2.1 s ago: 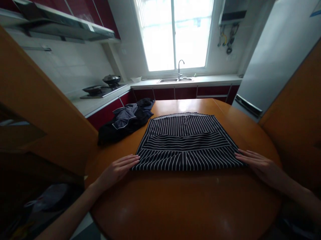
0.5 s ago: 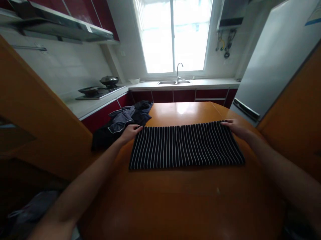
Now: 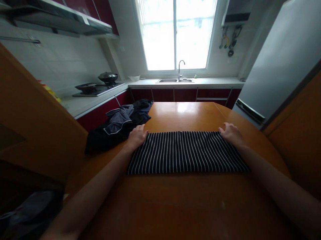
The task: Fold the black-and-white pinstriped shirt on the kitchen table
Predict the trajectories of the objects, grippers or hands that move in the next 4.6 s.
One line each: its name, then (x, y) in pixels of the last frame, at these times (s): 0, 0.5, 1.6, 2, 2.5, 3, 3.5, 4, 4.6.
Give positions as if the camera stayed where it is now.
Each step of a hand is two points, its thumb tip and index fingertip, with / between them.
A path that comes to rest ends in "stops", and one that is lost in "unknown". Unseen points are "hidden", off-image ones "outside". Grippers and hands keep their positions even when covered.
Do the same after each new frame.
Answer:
black-and-white pinstriped shirt: (185, 152) (184, 151) (184, 151) (184, 151) (183, 151) (185, 151) (188, 172) (186, 150) (187, 152)
left hand: (150, 131)/(149, 127) (177, 142)/(175, 133) (173, 162)/(174, 148) (143, 169)/(147, 153) (136, 168)/(152, 162) (138, 164)/(150, 160) unknown
right hand: (216, 127)/(218, 125) (191, 139)/(193, 132) (195, 157)/(194, 144) (232, 162)/(230, 148) (233, 165)/(219, 159) (238, 163)/(222, 159) (256, 167)/(256, 174) (221, 130)/(223, 130) (193, 146)/(194, 136)

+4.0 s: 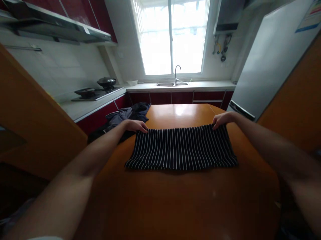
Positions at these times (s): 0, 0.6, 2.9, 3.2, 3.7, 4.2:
black-and-white pinstriped shirt: (182, 149) (183, 150) (185, 147) (182, 149) (161, 148) (160, 150)
left hand: (149, 131)/(148, 132) (179, 148)/(179, 139) (185, 144)/(184, 135) (180, 137)/(179, 130) (143, 135)/(145, 130) (146, 144)/(147, 135)
right hand: (213, 128)/(215, 129) (188, 145)/(189, 136) (218, 129)/(220, 133) (196, 116)/(197, 117) (138, 146)/(141, 142) (171, 126)/(170, 128)

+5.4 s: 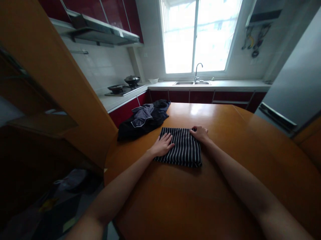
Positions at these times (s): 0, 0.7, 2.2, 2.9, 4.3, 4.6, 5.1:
left hand: (174, 144)/(172, 136) (190, 140)/(188, 132) (180, 138)/(180, 132) (199, 155)/(198, 144) (163, 132)/(164, 129) (176, 135)/(178, 129) (201, 172)/(208, 163)
right hand: (190, 130)/(191, 130) (200, 127)/(197, 126) (196, 170)/(186, 152) (192, 133)/(190, 130) (194, 133)/(193, 131) (200, 130)/(197, 127) (199, 130)/(197, 130)

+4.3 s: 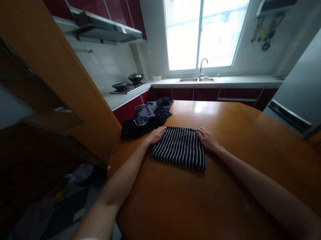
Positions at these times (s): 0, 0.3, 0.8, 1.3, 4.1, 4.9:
black-and-white pinstriped shirt: (180, 147) (180, 147) (180, 147) (180, 147) (254, 124) (264, 121)
left hand: (165, 130)/(166, 127) (178, 134)/(180, 127) (204, 173)/(212, 163) (204, 171)/(206, 165) (183, 137)/(184, 135) (184, 139)/(185, 135)
right hand: (197, 132)/(196, 129) (203, 128)/(201, 126) (203, 129)/(201, 128) (203, 129)/(203, 134) (278, 123)/(282, 123) (240, 126)/(239, 120)

